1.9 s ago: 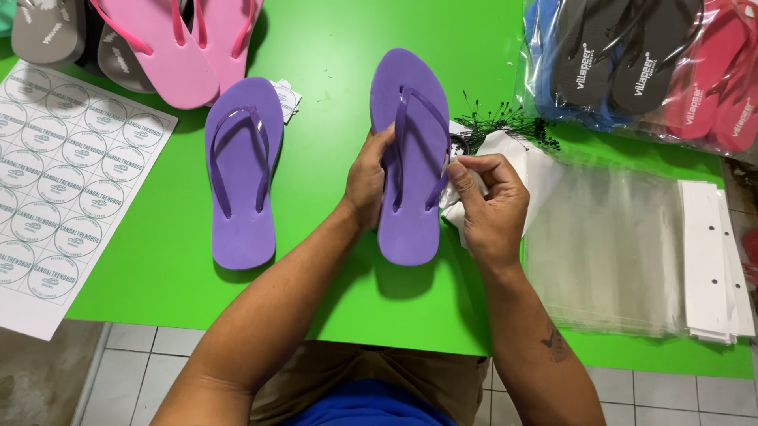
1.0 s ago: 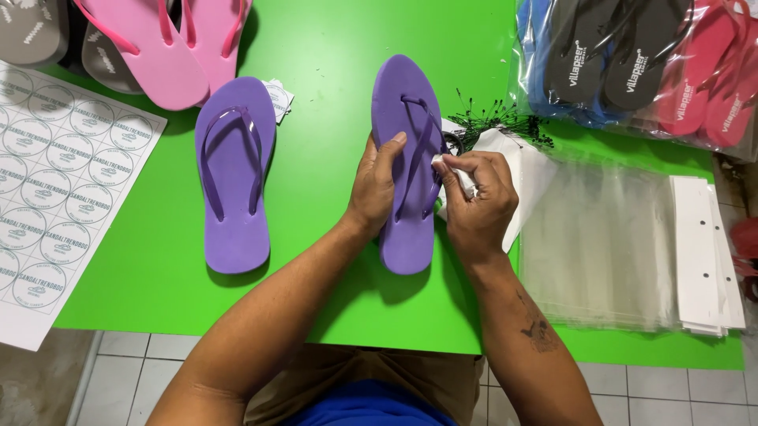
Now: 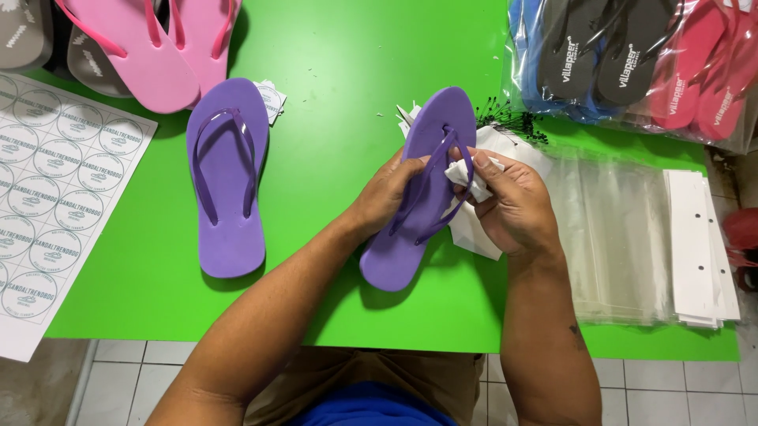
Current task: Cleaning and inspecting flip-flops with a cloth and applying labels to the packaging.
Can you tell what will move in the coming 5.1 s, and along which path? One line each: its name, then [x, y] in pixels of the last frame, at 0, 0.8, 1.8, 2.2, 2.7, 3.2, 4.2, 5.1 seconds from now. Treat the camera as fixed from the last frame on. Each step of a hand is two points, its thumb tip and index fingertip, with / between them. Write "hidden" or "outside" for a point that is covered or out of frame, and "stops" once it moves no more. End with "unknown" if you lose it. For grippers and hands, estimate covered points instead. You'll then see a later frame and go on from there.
purple flip-flop: [423, 188] [404, 165] [418, 184] [409, 166] [424, 174] [400, 155] [432, 209] [433, 209]
crumpled white cloth: [469, 176] [437, 189] [478, 154] [427, 183] [463, 167] [408, 202] [470, 155] [512, 149]
left hand: [432, 163]/[444, 153] [395, 138]/[409, 140] [410, 141]/[430, 132] [406, 131]/[418, 109] [427, 145]/[434, 115] [380, 132]/[391, 114] [475, 215]/[468, 184] [470, 194]/[471, 181]
right hand: [475, 155]/[458, 150] [443, 188]/[431, 178] [471, 154]/[471, 138] [436, 180]/[424, 163] [462, 165]/[458, 145] [403, 206]/[401, 190] [457, 161]/[472, 148] [504, 138]/[520, 139]

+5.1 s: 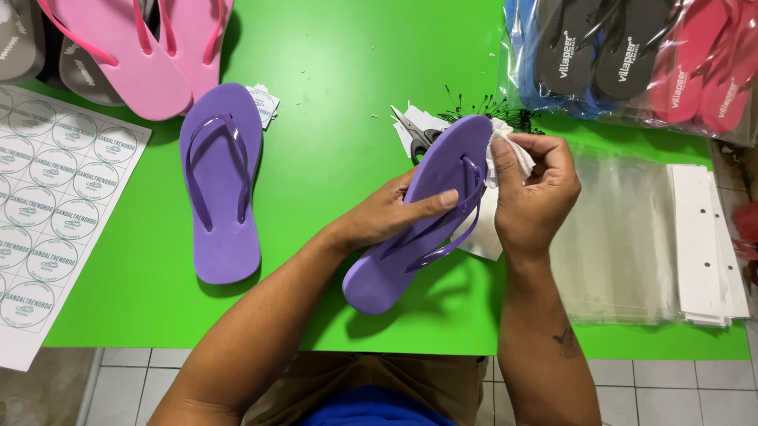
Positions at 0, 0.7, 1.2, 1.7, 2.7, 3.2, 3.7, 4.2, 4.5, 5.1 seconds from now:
purple flip-flop: [426, 212] [426, 195] [428, 217] [429, 214] [428, 181] [431, 187] [421, 182] [424, 181] [408, 160] [422, 176]
crumpled white cloth: [507, 149] [509, 146] [477, 167] [461, 171] [483, 158] [497, 143] [465, 169] [514, 142] [466, 165] [431, 177]
left hand: [463, 197]/[465, 183] [435, 155]/[457, 165] [453, 223]/[459, 148] [458, 244]/[464, 180] [438, 163]/[440, 131] [437, 161]/[445, 136] [420, 143]/[440, 133] [410, 140]/[432, 135] [379, 135]/[393, 121] [403, 149]/[426, 134]
right hand: [498, 138]/[515, 139] [500, 139]/[518, 137] [467, 171]/[483, 159] [450, 169]/[460, 164] [466, 150]/[482, 143] [479, 144]/[495, 138] [442, 163]/[456, 157] [499, 137]/[515, 135] [452, 165]/[472, 158] [421, 171]/[429, 168]

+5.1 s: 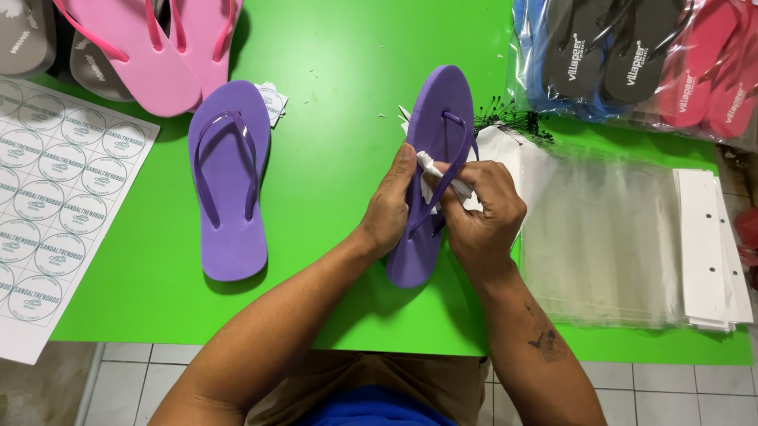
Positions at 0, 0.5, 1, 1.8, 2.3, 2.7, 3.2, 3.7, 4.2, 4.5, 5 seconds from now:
purple flip-flop: [430, 176] [424, 173] [428, 177] [422, 163] [422, 166] [409, 148] [420, 155] [428, 155] [415, 145] stops
crumpled white cloth: [441, 178] [480, 178] [459, 171] [483, 155] [507, 152] [504, 161] [445, 182] [488, 160] [510, 145] [491, 149] [475, 157]
left hand: [412, 148]/[435, 134] [394, 152]/[405, 139] [406, 149]/[442, 136] [393, 129]/[433, 117] [391, 125]/[429, 115] [386, 128]/[427, 115] [404, 146]/[446, 166] [406, 153]/[435, 142] [389, 129]/[434, 120] [394, 128]/[447, 141] [372, 131]/[411, 121]
right hand: [431, 171]/[439, 168] [470, 158]/[487, 159] [442, 168]/[454, 160] [466, 151]/[480, 147] [483, 145]/[506, 131] [480, 153]/[484, 163] [428, 180]/[440, 178] [476, 156]/[491, 155] [520, 140]/[531, 137] [481, 144]/[497, 145] [457, 158]/[469, 152]

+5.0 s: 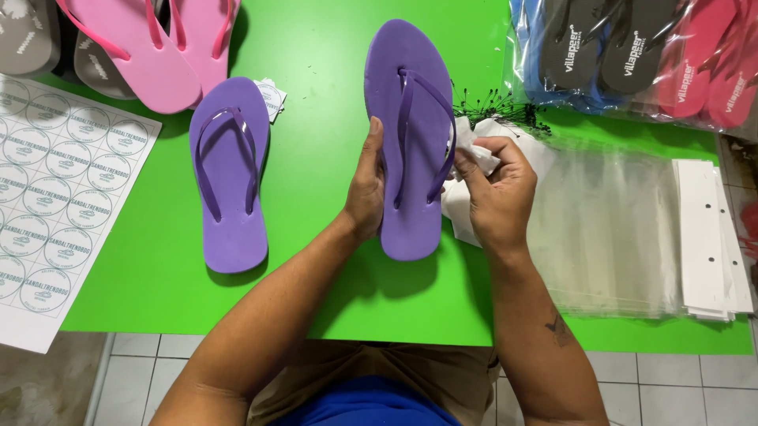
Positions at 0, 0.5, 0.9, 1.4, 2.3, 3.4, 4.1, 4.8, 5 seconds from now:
purple flip-flop: [411, 140] [350, 104] [354, 108] [335, 102] [353, 107] [394, 126] [422, 148] [430, 150] [397, 125]
crumpled white cloth: [473, 149] [403, 188] [407, 182] [391, 197] [389, 193] [447, 166] [461, 151] [541, 133] [470, 160]
left hand: [370, 124]/[409, 114] [330, 115]/[373, 84] [322, 118]/[371, 84] [303, 111]/[358, 74] [335, 118]/[375, 96] [418, 136]/[411, 136] [434, 179]/[439, 168] [436, 151]/[440, 151] [370, 118]/[419, 106]
right hand: [454, 150]/[466, 144] [393, 196]/[400, 181] [394, 182]/[403, 176] [382, 199]/[390, 190] [382, 198]/[387, 186] [431, 169]/[433, 149] [447, 152]/[454, 142] [523, 127]/[549, 110] [451, 161]/[467, 150]

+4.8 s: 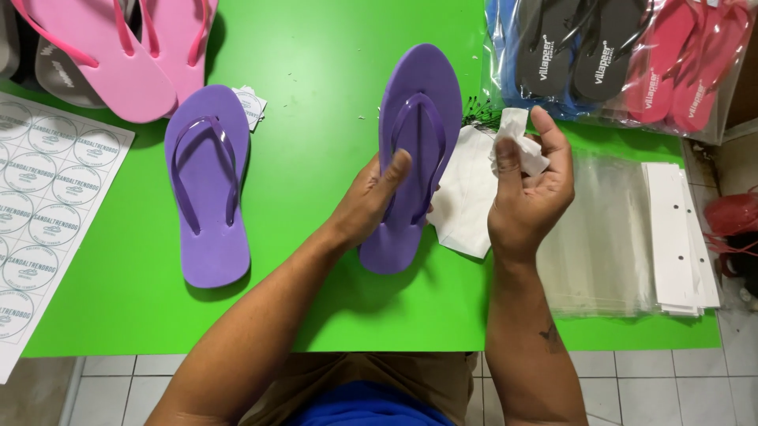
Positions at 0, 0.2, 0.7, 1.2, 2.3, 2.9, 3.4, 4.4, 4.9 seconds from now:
purple flip-flop: [411, 160] [377, 134] [366, 128] [380, 137] [356, 129] [399, 157] [408, 196] [398, 191] [345, 130]
crumpled white cloth: [518, 142] [451, 169] [390, 204] [429, 174] [450, 172] [450, 173] [505, 150] [495, 135] [411, 195]
left hand: [416, 161]/[421, 160] [350, 129]/[399, 115] [341, 124]/[379, 109] [344, 130]/[379, 118] [355, 115]/[341, 121] [404, 145]/[391, 108] [412, 199]/[418, 137] [406, 192]/[402, 160] [350, 129]/[328, 111]
right hand: [501, 137]/[525, 119] [432, 170]/[447, 159] [386, 206]/[376, 188] [416, 173]/[427, 152] [438, 181]/[441, 172] [432, 170]/[434, 156] [497, 145]/[490, 134] [489, 135]/[492, 128] [392, 197]/[406, 185]

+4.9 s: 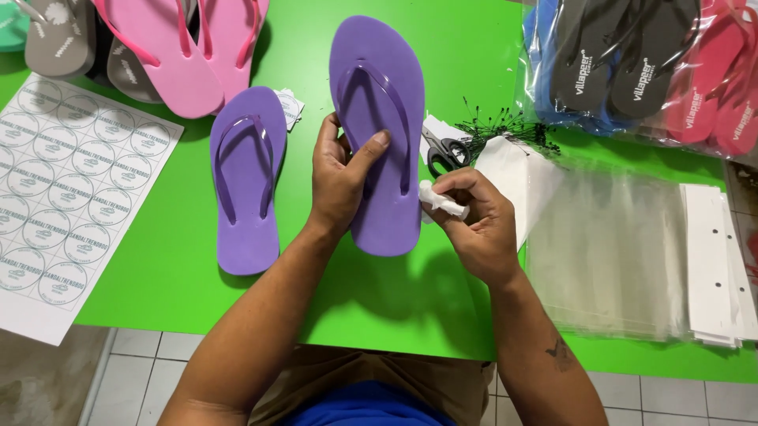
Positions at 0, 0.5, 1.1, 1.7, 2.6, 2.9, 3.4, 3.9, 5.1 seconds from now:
purple flip-flop: [381, 135] [331, 125] [344, 128] [382, 152] [418, 216] [411, 193] [392, 157] [353, 143] [366, 136]
crumpled white cloth: [441, 201] [399, 246] [450, 196] [456, 190] [525, 158] [472, 182] [403, 230] [376, 267] [407, 208]
left hand: [386, 134]/[366, 117] [330, 118]/[305, 115] [354, 123]/[318, 107] [356, 121]/[406, 134] [440, 187]/[432, 203] [422, 156]/[415, 173] [428, 160]/[385, 126] [364, 116]/[364, 136] [350, 129]/[374, 103]
right hand: [422, 202]/[437, 191] [394, 244]/[399, 234] [431, 199]/[449, 193] [436, 196]/[452, 183] [514, 152]/[522, 145] [460, 176]/[461, 169] [405, 224]/[392, 220] [378, 259]/[360, 257] [401, 204]/[405, 197]

